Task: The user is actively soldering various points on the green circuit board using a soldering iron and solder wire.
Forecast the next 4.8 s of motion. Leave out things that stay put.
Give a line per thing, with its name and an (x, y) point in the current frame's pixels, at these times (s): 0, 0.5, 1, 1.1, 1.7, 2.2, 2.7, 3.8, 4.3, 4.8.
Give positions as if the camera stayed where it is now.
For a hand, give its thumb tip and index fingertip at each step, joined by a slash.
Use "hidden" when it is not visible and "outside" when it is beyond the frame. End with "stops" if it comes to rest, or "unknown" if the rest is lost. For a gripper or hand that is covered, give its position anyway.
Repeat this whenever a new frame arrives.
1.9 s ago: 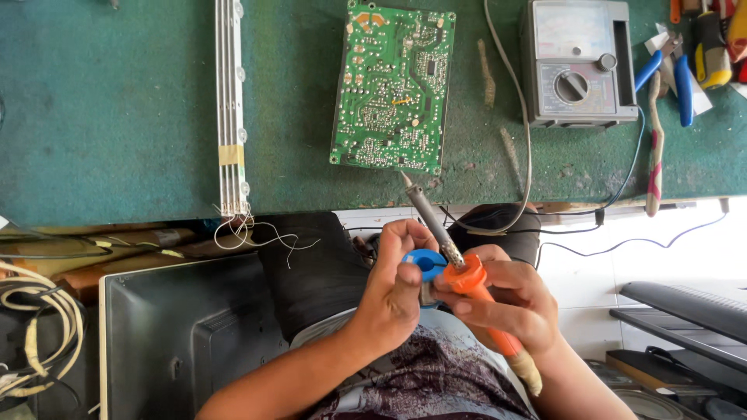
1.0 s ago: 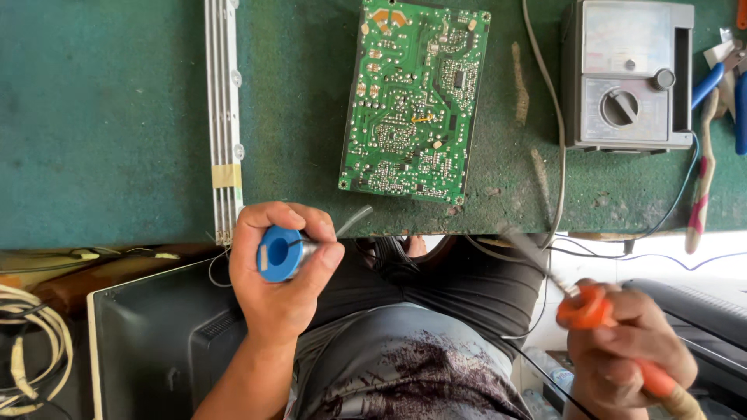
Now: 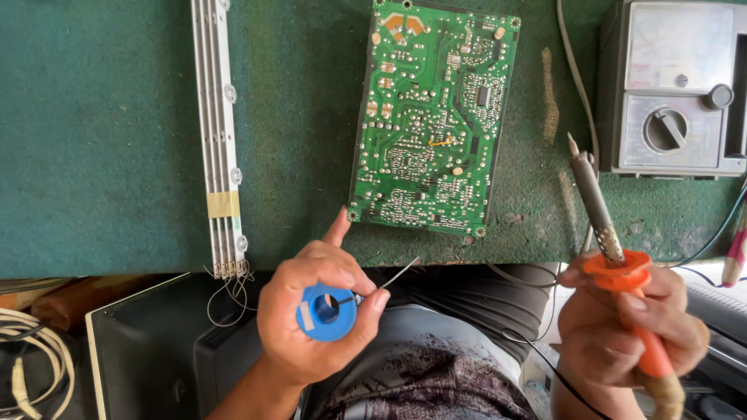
orange-handled soldering iron: (619, 271) (589, 362) (641, 328) (638, 324) (606, 315) (557, 299) (542, 290) (543, 289) (572, 300) (555, 291)
blue spool of solder wire: (328, 312) (283, 260) (330, 247) (327, 243) (356, 260) (365, 262) (366, 262) (366, 260) (367, 263) (384, 265)
left hand: (382, 295)/(351, 281) (343, 248)/(291, 216) (384, 242)/(335, 216) (378, 239)/(330, 211) (400, 247)/(355, 250) (406, 245)/(368, 255) (407, 246)/(368, 257) (405, 240)/(366, 252) (405, 238)/(367, 255) (409, 227)/(386, 255)
right hand: (630, 347)/(639, 309) (624, 401)/(624, 384) (690, 370)/(678, 347) (686, 366)/(676, 342) (628, 347)/(646, 331) (573, 326)/(586, 309) (554, 314)/(572, 298) (553, 313)/(576, 300) (589, 327)/(599, 308) (570, 314)/(588, 302)

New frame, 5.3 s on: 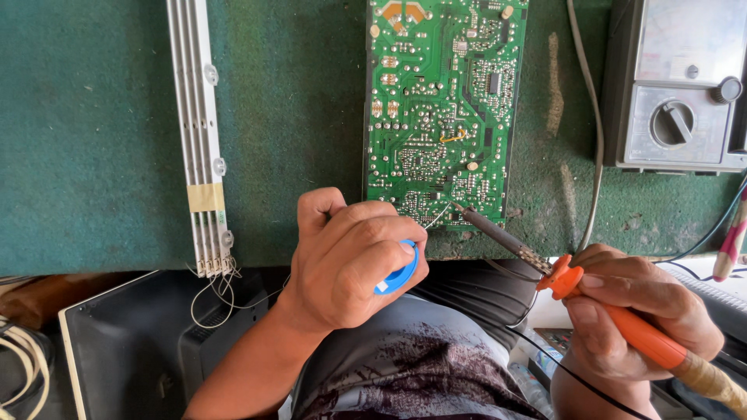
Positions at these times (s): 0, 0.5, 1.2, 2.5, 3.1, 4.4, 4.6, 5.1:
orange-handled soldering iron: (561, 278) (560, 278) (560, 279) (560, 279) (646, 358) (609, 305) (603, 296) (594, 295)
blue spool of solder wire: (397, 268) (397, 266) (397, 268) (388, 267) (323, 263) (350, 272) (370, 281) (391, 288)
left hand: (410, 224)/(398, 257) (412, 222)/(402, 252) (413, 224)/(402, 254) (416, 232)/(390, 257) (382, 238)/(314, 244) (406, 258)/(359, 243) (417, 261)/(376, 269) (423, 252)/(394, 277)
right hand: (579, 302)/(599, 289) (579, 302)/(598, 289) (580, 304)/(598, 290) (582, 304)/(599, 292) (696, 396)/(636, 384) (642, 357)/(656, 321) (622, 334)/(635, 314) (624, 317)/(630, 303)

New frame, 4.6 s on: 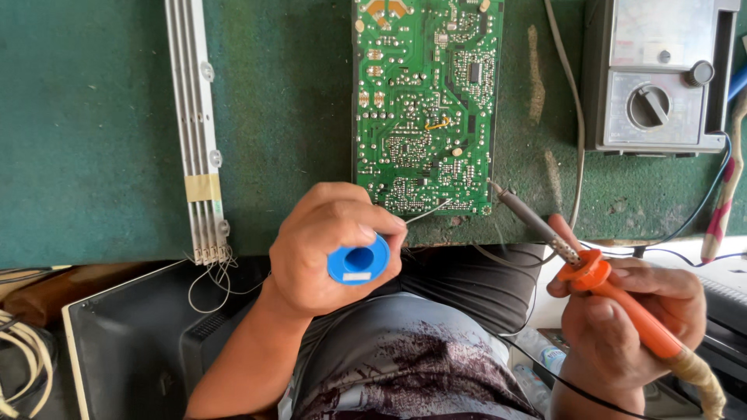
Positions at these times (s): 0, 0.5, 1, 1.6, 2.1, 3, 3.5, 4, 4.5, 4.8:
orange-handled soldering iron: (586, 272) (577, 271) (571, 267) (570, 268) (568, 268) (568, 269) (584, 273) (564, 318) (573, 293) (552, 280)
blue spool of solder wire: (357, 259) (377, 265) (385, 264) (387, 264) (389, 264) (380, 264) (374, 263) (267, 216) (260, 220) (275, 224)
left hand: (403, 240)/(362, 245) (409, 231)/(380, 252) (418, 236)/(387, 251) (421, 238)/(391, 249) (422, 239)/(394, 251) (414, 228)/(381, 251) (412, 230)/(374, 251) (319, 190)/(248, 189) (317, 195)/(241, 191) (340, 208)/(257, 190)
right hand: (604, 306)/(617, 288) (606, 290)/(612, 277) (602, 288)/(603, 271) (601, 289)/(601, 270) (599, 288)/(602, 271) (600, 289)/(602, 271) (616, 295)/(617, 277) (601, 344)/(596, 333) (610, 319)/(609, 304) (587, 309)/(589, 288)

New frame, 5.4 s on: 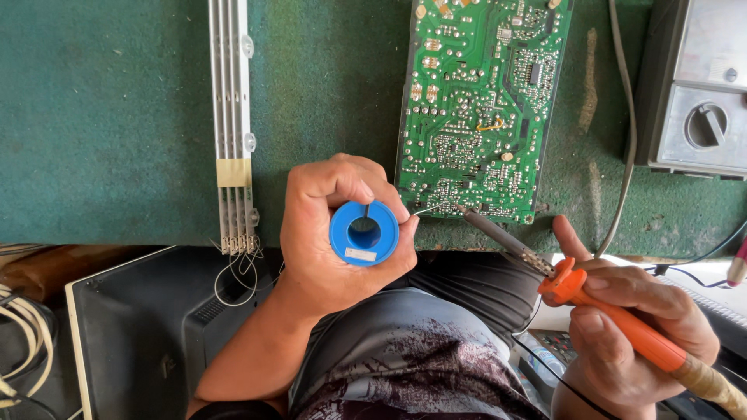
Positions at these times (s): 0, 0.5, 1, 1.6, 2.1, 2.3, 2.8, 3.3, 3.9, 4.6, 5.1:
orange-handled soldering iron: (564, 283) (557, 279) (557, 278) (557, 277) (562, 282) (562, 281) (560, 280) (561, 280) (561, 278) (560, 278) (576, 350)
blue spool of solder wire: (363, 232) (370, 234) (371, 235) (368, 237) (375, 241) (379, 241) (380, 241) (380, 241) (387, 240) (380, 241) (316, 223)
left hand: (418, 227)/(360, 197) (420, 225)/(366, 201) (420, 225)/(369, 204) (422, 229)/(367, 215) (426, 232)/(376, 215) (426, 232)/(379, 215) (429, 231)/(383, 217) (430, 230)/(381, 217) (431, 228)/(389, 215) (429, 231)/(383, 221) (376, 196)/(298, 196)
right hand: (595, 309)/(599, 290) (588, 308)/(594, 285) (586, 305)/(594, 284) (587, 304)/(594, 283) (595, 308)/(599, 289) (594, 305)/(599, 289) (593, 306)/(597, 287) (593, 304)/(599, 287) (591, 303)/(597, 285) (591, 304)/(598, 286) (608, 389)/(605, 373)

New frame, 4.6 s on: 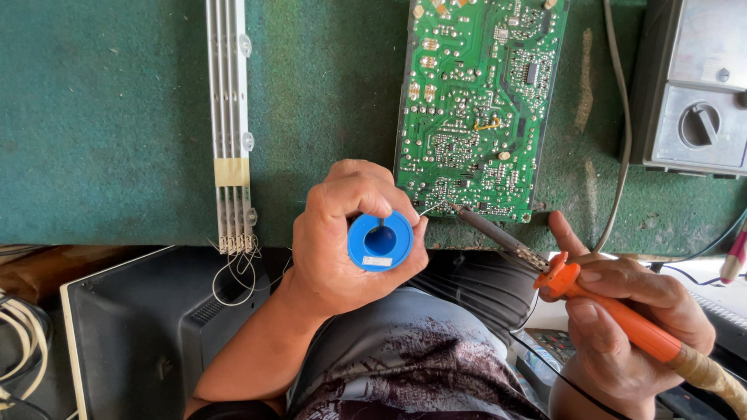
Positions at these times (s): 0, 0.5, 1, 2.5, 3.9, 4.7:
orange-handled soldering iron: (558, 276) (574, 347) (555, 357) (716, 279) (635, 222) outside
blue spool of solder wire: (379, 240) (318, 219) (312, 215) (307, 180) (332, 161) (330, 150)
large green and brown circuit board: (477, 99) (477, 99) (477, 99) (477, 99) (500, 113) (547, 226)
left hand: (428, 230)/(382, 220) (375, 195)/(298, 195) (377, 194)/(297, 199) (358, 173)/(292, 160) (413, 227)/(412, 226) (482, 383)/(473, 354)
right hand: (589, 301)/(595, 284) (606, 386)/(602, 370) (588, 389)/(589, 367) (746, 332)/(700, 299) (555, 242)/(598, 257) (643, 316)/outside

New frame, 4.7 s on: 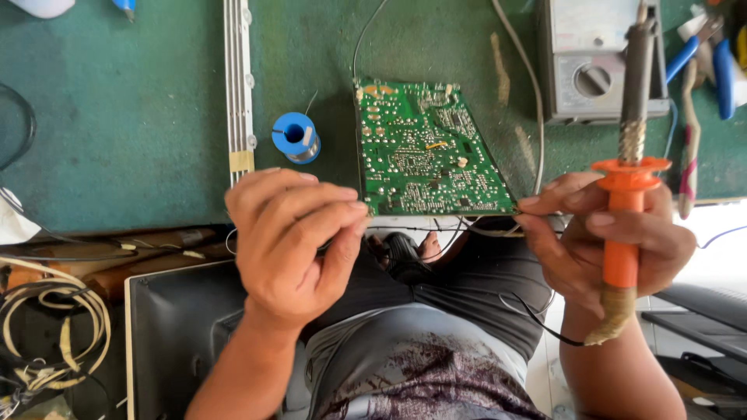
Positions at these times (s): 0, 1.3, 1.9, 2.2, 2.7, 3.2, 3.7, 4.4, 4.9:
orange-handled soldering iron: (629, 175) outside outside outside outside outside outside stops
large green and brown circuit board: (425, 149) outside stops
left hand: (356, 210)/(358, 204) outside outside outside outside outside outside outside outside
right hand: (523, 213)/(600, 218) outside outside outside outside outside outside stops

